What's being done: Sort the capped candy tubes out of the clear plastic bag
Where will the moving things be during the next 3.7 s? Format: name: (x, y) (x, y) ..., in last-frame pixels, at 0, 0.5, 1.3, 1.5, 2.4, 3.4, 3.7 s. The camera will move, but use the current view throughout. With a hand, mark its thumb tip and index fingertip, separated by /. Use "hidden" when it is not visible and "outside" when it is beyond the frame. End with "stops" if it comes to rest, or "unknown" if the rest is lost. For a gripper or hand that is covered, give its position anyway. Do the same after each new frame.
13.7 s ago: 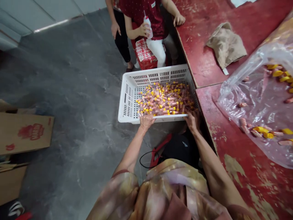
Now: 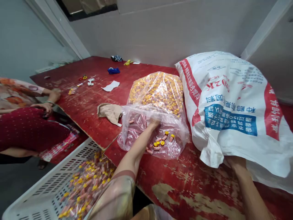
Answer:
white plastic basket of candy tubes: (69, 185) (69, 185) (69, 185) (69, 185) (69, 185) (69, 185) (70, 198)
pink candy tube with yellow cap: hidden hidden hidden (164, 161) (170, 177) hidden hidden

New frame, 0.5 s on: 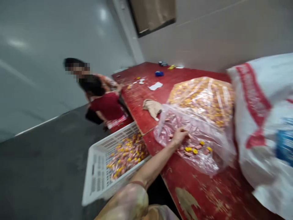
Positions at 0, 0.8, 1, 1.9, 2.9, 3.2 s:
pink candy tube with yellow cap: hidden hidden (196, 165) (199, 184) hidden hidden
left hand: (189, 132)/(187, 134) (183, 141)/(182, 143) (198, 164)/(195, 162) (202, 186)/(204, 188) (132, 167)/(132, 167) (136, 172)/(136, 169)

